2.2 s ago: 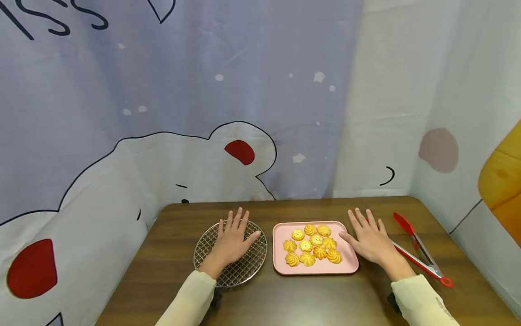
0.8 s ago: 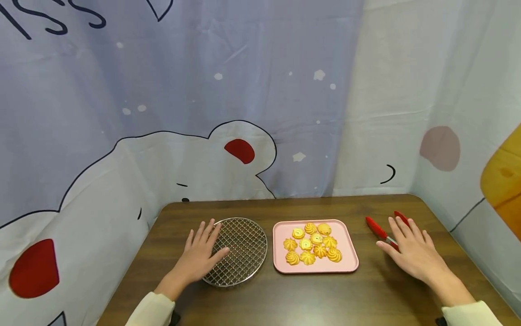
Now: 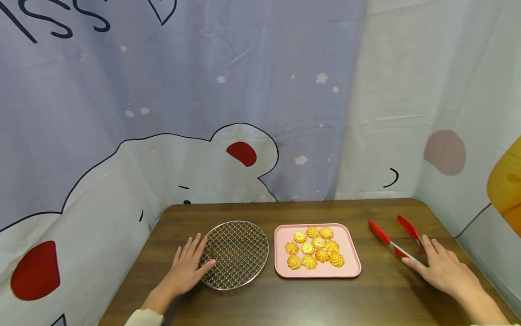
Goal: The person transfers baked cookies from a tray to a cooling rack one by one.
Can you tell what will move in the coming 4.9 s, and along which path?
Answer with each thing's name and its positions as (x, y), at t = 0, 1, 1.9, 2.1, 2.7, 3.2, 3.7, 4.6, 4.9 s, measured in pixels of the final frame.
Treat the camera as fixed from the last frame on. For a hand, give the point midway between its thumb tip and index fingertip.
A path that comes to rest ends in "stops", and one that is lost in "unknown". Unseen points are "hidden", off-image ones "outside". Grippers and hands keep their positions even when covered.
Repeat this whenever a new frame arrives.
red-tipped metal tongs: (405, 246) (406, 246) (405, 241) (400, 243) (389, 256) (383, 267) (378, 270) stops
left hand: (209, 246) (207, 255) (206, 258) unknown
right hand: (410, 243) (415, 258) (414, 249) (408, 249) (397, 259) (390, 270) (384, 273) (380, 270) (379, 269)

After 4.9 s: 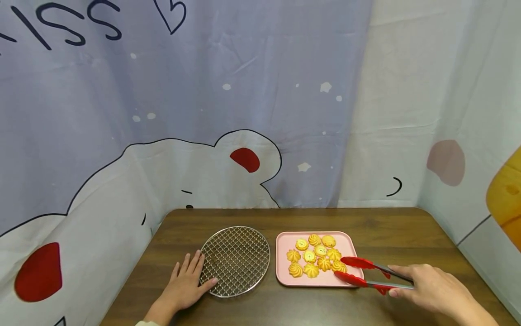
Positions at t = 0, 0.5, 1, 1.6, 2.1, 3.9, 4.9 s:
red-tipped metal tongs: (378, 276) (376, 274) (376, 274) (371, 268) (360, 266) (287, 246) (267, 235)
golden spiral cookie: (339, 266) (339, 266) (338, 265) (331, 258) (319, 256) (254, 243) (239, 234)
right hand: (382, 278) (381, 276) (382, 276) (376, 274) (364, 270) (291, 246) (269, 236)

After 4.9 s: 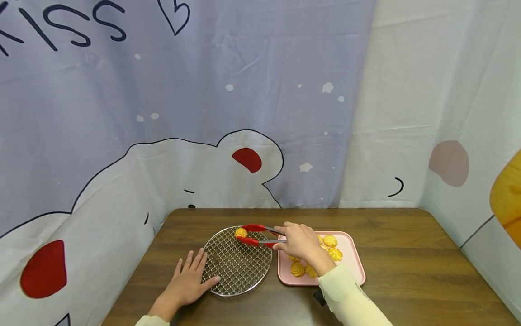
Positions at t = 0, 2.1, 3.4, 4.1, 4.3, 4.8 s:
red-tipped metal tongs: (269, 235) (301, 238) (341, 254) (363, 263) (367, 263) (372, 265)
right hand: (270, 236) (304, 239) (349, 258) (369, 266) (373, 267) (380, 269)

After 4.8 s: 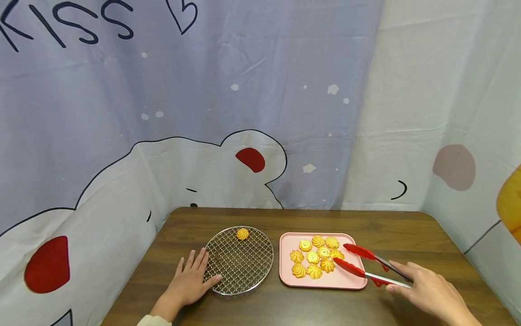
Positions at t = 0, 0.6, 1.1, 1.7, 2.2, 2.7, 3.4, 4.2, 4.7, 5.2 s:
red-tipped metal tongs: (374, 268) (373, 268) (372, 266) (374, 267) (377, 266) (374, 264) (359, 261) (335, 253) (321, 250) (307, 245)
golden star-ridged cookie: (337, 254) (337, 254) (337, 254) (338, 255) (340, 253) (337, 251) (322, 248) (301, 243) (287, 241) (274, 238)
right hand: (382, 272) (380, 271) (379, 270) (382, 273) (385, 273) (382, 271) (366, 266) (344, 258) (329, 252) (316, 248)

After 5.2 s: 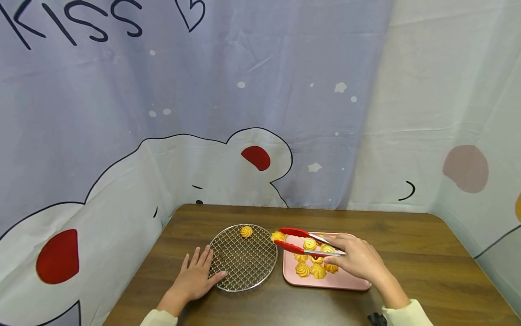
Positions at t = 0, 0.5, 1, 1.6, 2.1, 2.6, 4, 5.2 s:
red-tipped metal tongs: (311, 244) (298, 241) (290, 241) (287, 240) (287, 242) (301, 242) (346, 251) (366, 253)
golden star-ridged cookie: (278, 236) (268, 236) (261, 236) stops
right hand: (320, 247) (305, 244) (295, 242) (291, 242) (292, 244) (307, 245) (354, 254) (373, 258)

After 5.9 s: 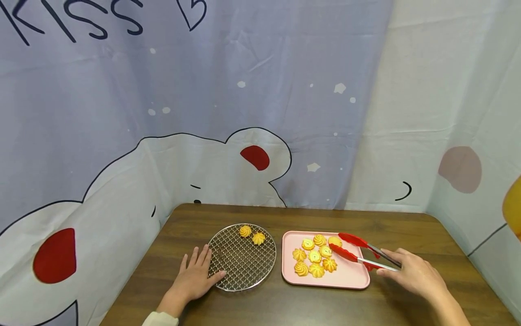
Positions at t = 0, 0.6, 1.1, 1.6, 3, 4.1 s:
red-tipped metal tongs: (366, 254) (366, 253) (366, 253) (361, 252) (320, 250) (298, 250)
round golden cookie: (335, 241) (335, 241) (336, 240) (329, 238) (289, 239) (268, 243)
right hand: (373, 259) (372, 259) (373, 260) (368, 258) (329, 253) (305, 253)

